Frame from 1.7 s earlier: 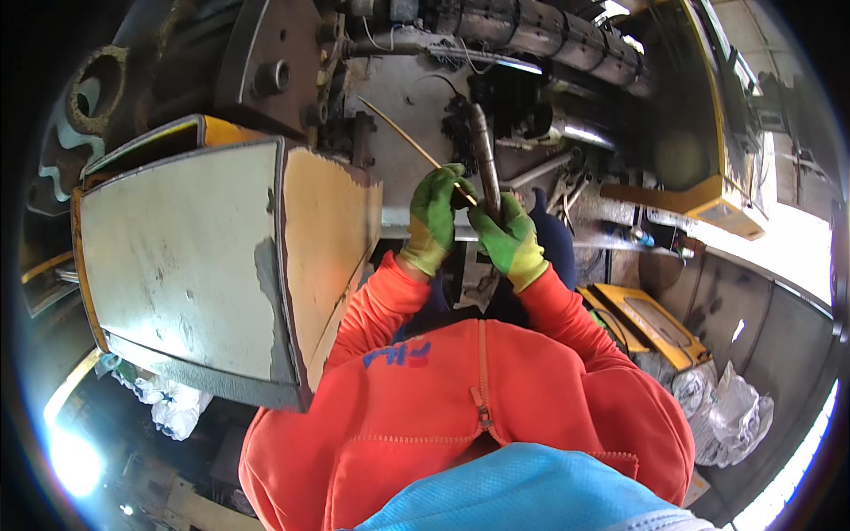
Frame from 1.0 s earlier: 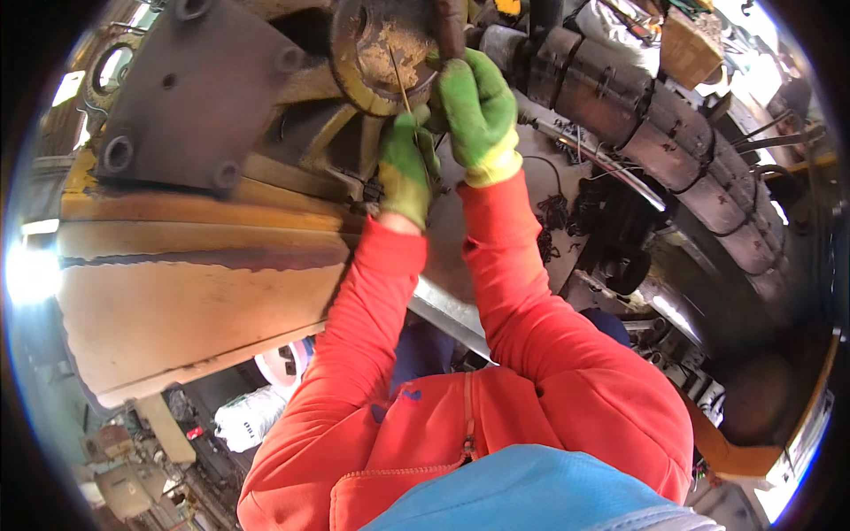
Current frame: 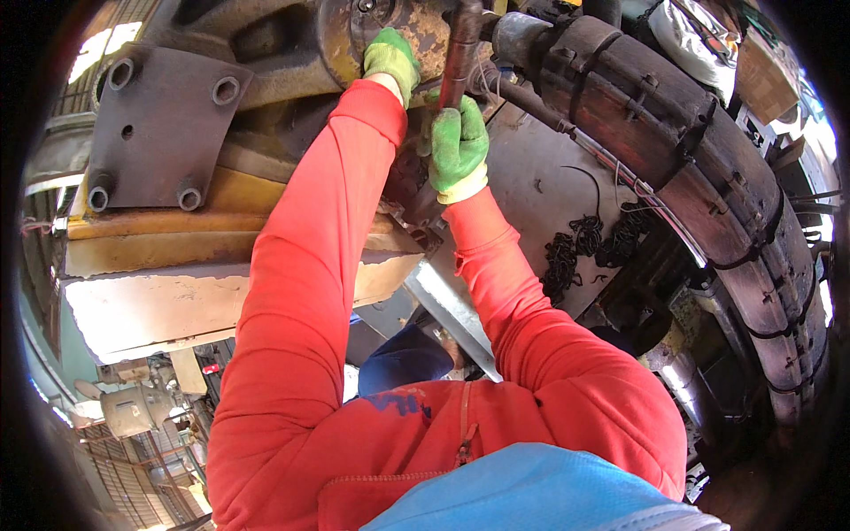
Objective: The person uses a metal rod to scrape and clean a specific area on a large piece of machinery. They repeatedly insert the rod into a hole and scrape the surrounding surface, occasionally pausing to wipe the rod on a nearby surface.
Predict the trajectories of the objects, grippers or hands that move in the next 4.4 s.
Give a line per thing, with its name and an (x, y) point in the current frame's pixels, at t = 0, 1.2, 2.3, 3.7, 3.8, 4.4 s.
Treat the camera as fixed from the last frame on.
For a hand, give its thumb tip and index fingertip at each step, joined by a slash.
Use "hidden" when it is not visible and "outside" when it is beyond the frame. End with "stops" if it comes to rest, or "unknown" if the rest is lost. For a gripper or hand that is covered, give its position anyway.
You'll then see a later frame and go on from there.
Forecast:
thick rusty steel bar: (458, 61) (425, 68) (429, 61) (431, 81) (422, 75) (440, 76)
left hand: (408, 43)/(407, 45) (407, 30)/(403, 26) (408, 39)/(403, 33) (403, 49)/(399, 45) (401, 50)/(399, 45) (409, 41)/(404, 36)
right hand: (439, 115)/(430, 103) (432, 109)/(442, 106) (436, 101)/(447, 96) (424, 114)/(436, 112) (425, 112)/(436, 110) (431, 106)/(440, 98)

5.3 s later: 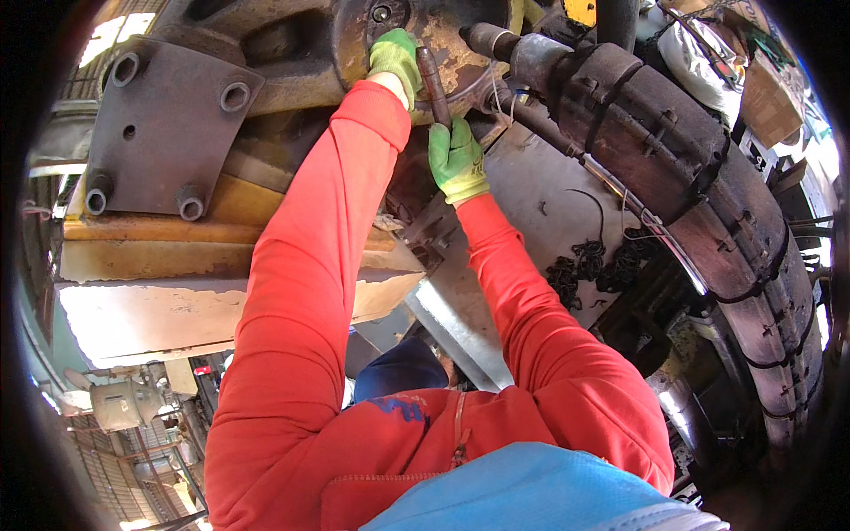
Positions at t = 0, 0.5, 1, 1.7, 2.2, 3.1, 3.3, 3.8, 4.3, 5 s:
thick rusty steel bar: (434, 89) (441, 88) (428, 75) (433, 77) (428, 77) (434, 80) (431, 79) (438, 82) (426, 71) (436, 66)

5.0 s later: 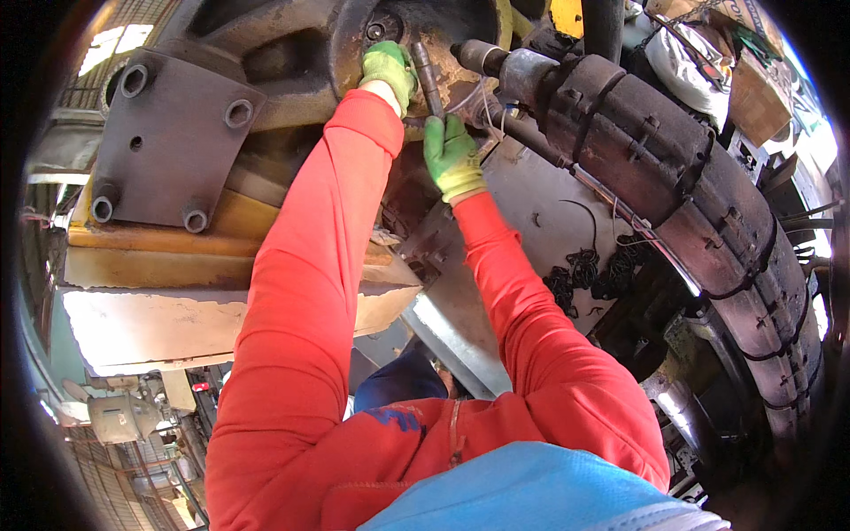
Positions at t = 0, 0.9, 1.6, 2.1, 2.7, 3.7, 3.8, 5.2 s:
left hand: (412, 67)/(404, 66) (405, 68)/(399, 64) (399, 47)/(403, 50) (405, 50)/(409, 56) (396, 51)/(399, 52) (405, 66)/(396, 66) (405, 68)/(397, 67) (414, 58)/(407, 59)

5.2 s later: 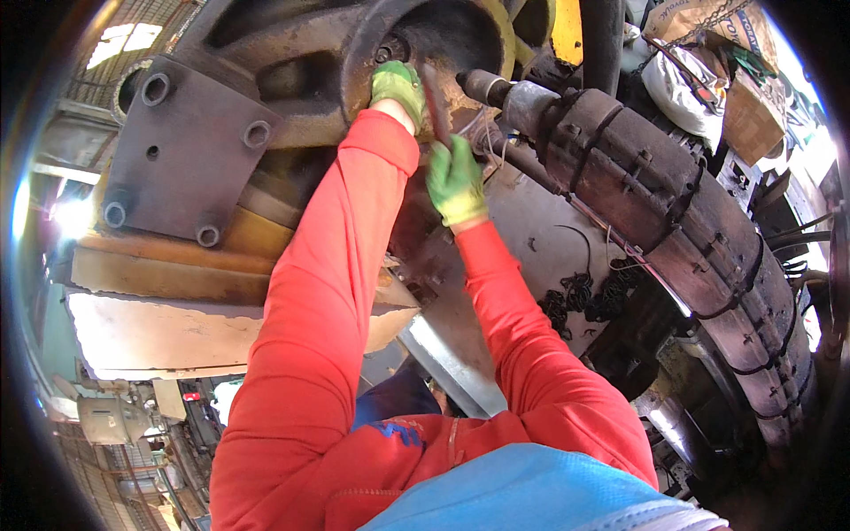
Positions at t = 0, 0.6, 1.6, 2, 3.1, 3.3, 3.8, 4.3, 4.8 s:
thick rusty steel bar: (436, 106) (446, 93) (393, 229) (451, 209) (456, 108) (454, 108) (452, 112) (444, 140) (456, 130)
thin brass rod: hidden hidden (430, 143) (431, 89) (403, 90) hidden hidden hidden hidden
left hand: (419, 83)/(412, 84) (414, 86)/(411, 80) (413, 168)/(439, 162) (441, 137)/(453, 138) (429, 102)/(432, 114) (427, 112)/(419, 109) (419, 114)/(407, 108) (416, 78)/(419, 78) (418, 89)/(412, 85)
right hand: (438, 145)/(446, 143) (438, 135)/(447, 134) (416, 209)/(408, 180) (440, 191)/(424, 184) (447, 160)/(445, 144) (445, 161)/(442, 148) (446, 163)/(443, 153) (440, 176)/(448, 167) (439, 155)/(449, 149)

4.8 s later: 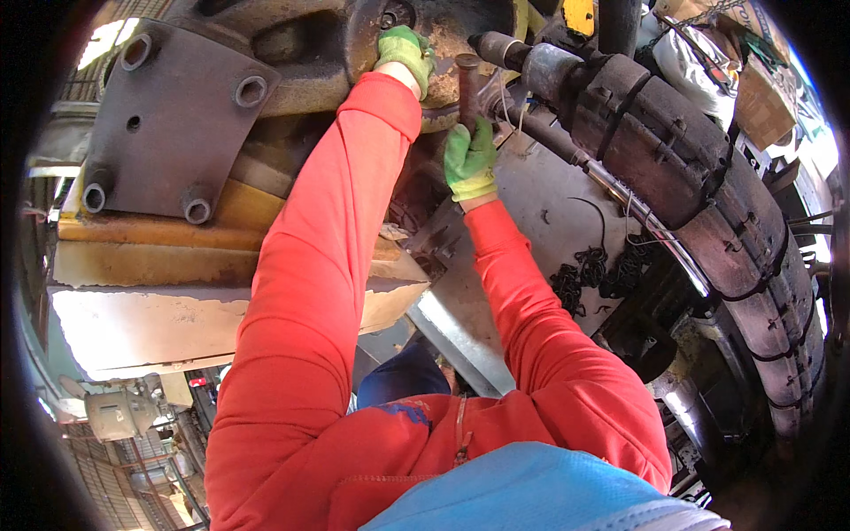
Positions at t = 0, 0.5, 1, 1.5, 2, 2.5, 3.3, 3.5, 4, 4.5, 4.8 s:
thick rusty steel bar: (467, 96) (452, 89) (458, 76) (433, 86) (429, 73) (430, 63) (425, 49) (425, 56) (445, 59) (429, 61) (434, 59)
left hand: (426, 54)/(418, 51) (423, 61)/(418, 55) (421, 55)/(418, 48) (412, 36)/(417, 41) (394, 29)/(403, 34) (385, 28)/(403, 32) (426, 45)/(413, 38) (427, 49)/(413, 40) (418, 57)/(411, 54) (415, 56)/(411, 49) (414, 52)/(409, 44)
right hand: (451, 121)/(460, 115) (441, 115)/(454, 107) (445, 108)/(461, 99) (433, 124)/(445, 113) (430, 110)/(443, 104) (429, 99)/(441, 100) (432, 91)/(439, 88) (432, 100)/(439, 94) (440, 94)/(448, 95) (431, 96)/(440, 95) (433, 96)/(442, 97)

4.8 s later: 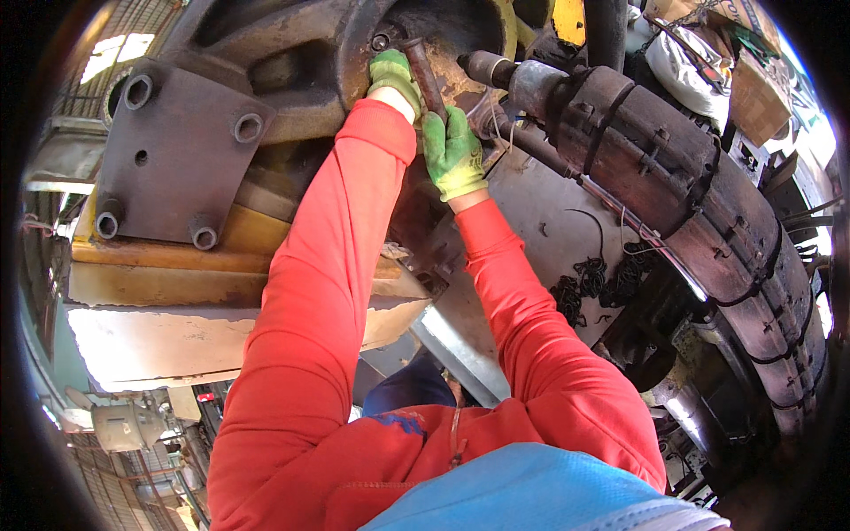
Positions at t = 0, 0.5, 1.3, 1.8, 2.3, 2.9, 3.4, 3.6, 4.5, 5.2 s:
left hand: (408, 71)/(403, 64) (417, 84)/(408, 77) (409, 76)/(402, 66) (407, 84)/(401, 75) (408, 88)/(399, 77) (402, 89)/(398, 79) (408, 84)/(401, 78) (378, 98)/(373, 87) (400, 92)/(397, 81) (398, 96)/(396, 82)

